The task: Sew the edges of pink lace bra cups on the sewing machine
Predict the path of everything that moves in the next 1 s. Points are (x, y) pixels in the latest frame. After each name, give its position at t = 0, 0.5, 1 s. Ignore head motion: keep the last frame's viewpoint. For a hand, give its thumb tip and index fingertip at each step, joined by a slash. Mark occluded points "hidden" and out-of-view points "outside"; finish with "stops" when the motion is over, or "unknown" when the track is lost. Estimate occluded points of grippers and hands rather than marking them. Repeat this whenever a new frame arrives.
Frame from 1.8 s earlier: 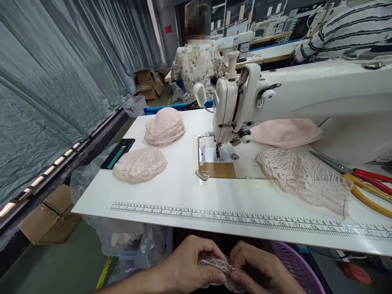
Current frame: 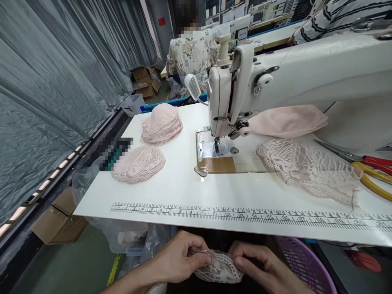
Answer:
pink lace bra cup: (217, 267) (219, 270) (179, 209)
left hand: (224, 256)/(223, 263) (241, 283)/(235, 261) (216, 179)/(210, 180)
right hand: (245, 255)/(249, 271) (239, 256)/(247, 269) (221, 186)/(234, 198)

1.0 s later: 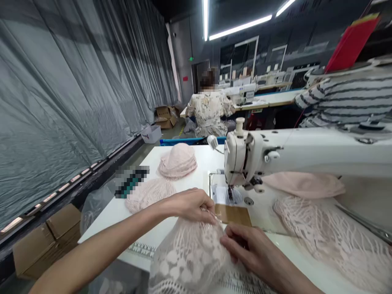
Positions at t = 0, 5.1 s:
pink lace bra cup: (190, 257) (208, 186)
left hand: (231, 229)/(225, 228) (246, 207)/(253, 205)

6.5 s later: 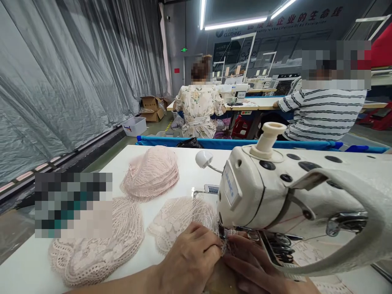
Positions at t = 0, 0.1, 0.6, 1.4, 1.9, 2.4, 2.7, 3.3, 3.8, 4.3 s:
left hand: (236, 251)/(237, 257) (235, 252)/(238, 257) (237, 255)/(239, 258) (236, 251)/(236, 257) (235, 255)/(234, 257) (241, 262)/(238, 256) (240, 258)/(243, 255) (239, 261)/(239, 252) (242, 265)/(244, 253) (247, 270)/(242, 254)
right hand: (253, 270)/(239, 255) (251, 271)/(236, 256) (258, 272)/(243, 255) (258, 265)/(249, 250) unknown

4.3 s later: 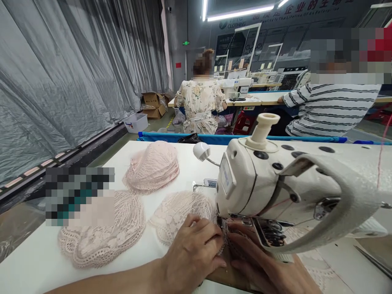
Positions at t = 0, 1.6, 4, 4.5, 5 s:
left hand: (243, 257)/(239, 242) (228, 234)/(234, 244) (232, 233)/(235, 232) (236, 245)/(231, 246) (235, 241)/(233, 248)
right hand: (250, 254)/(252, 251) (248, 261)/(238, 240) (248, 255)/(236, 233) (246, 265)/(232, 246) (265, 249)/(255, 250)

